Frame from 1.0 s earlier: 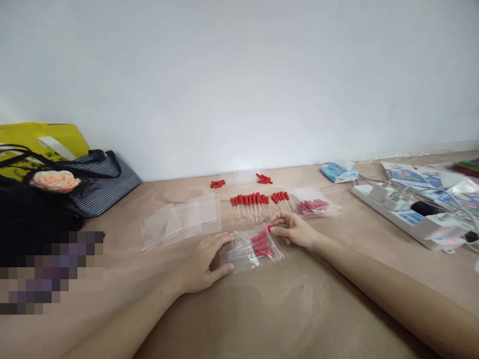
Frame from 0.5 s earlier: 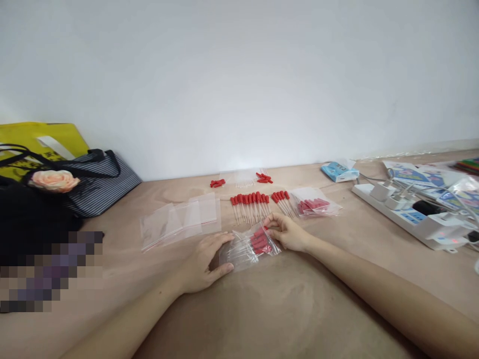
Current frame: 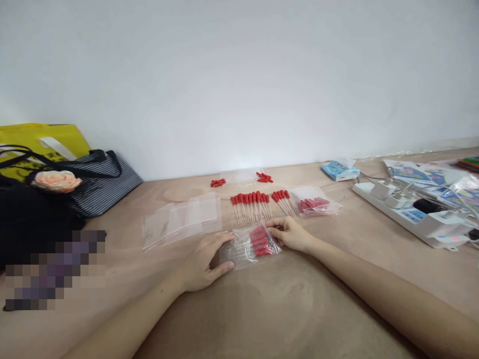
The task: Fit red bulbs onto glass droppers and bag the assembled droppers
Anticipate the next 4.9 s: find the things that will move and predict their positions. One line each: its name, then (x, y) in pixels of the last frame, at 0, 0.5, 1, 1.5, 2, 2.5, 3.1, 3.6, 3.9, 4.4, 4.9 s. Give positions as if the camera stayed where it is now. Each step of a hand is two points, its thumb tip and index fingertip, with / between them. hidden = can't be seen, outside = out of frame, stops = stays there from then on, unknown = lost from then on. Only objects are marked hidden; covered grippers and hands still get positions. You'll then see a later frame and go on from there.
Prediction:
clear zip bag of red-bulb droppers: (250, 246) (251, 247) (253, 249) (255, 259) (305, 189) (304, 200) (308, 197) stops
empty clear zip bag: (168, 227) (168, 227) (168, 227) (168, 227) (166, 223) (167, 223) (174, 221) (222, 260) (229, 260) (223, 252) (224, 251)
left hand: (231, 263)/(235, 238) (231, 263)/(238, 241) (232, 264)/(238, 241) (231, 267)/(238, 242) (184, 220)/(175, 213) (182, 223)/(171, 217) (174, 227)/(171, 234) (217, 240)/(217, 235) (226, 266)/(230, 236) (234, 267)/(240, 241) (241, 266)/(242, 242)
right hand: (263, 232)/(262, 233) (266, 226)/(273, 237) (266, 243)/(272, 234) (261, 252)/(265, 246) (308, 186)/(316, 178) (307, 196)/(309, 193) (290, 210)/(291, 208) (289, 211)/(291, 213) (289, 212)/(290, 214) (288, 202)/(288, 202) (282, 198)/(288, 197)

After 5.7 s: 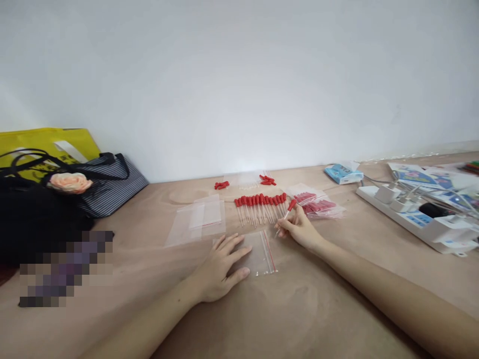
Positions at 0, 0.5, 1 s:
glass dropper with red bulb: (286, 216) (280, 221) (273, 229)
left hand: (249, 271)/(254, 250) (243, 262)/(252, 251) (241, 269)/(247, 243)
right hand: (277, 219)/(285, 207) (278, 216)/(282, 219) (275, 228)/(276, 224)

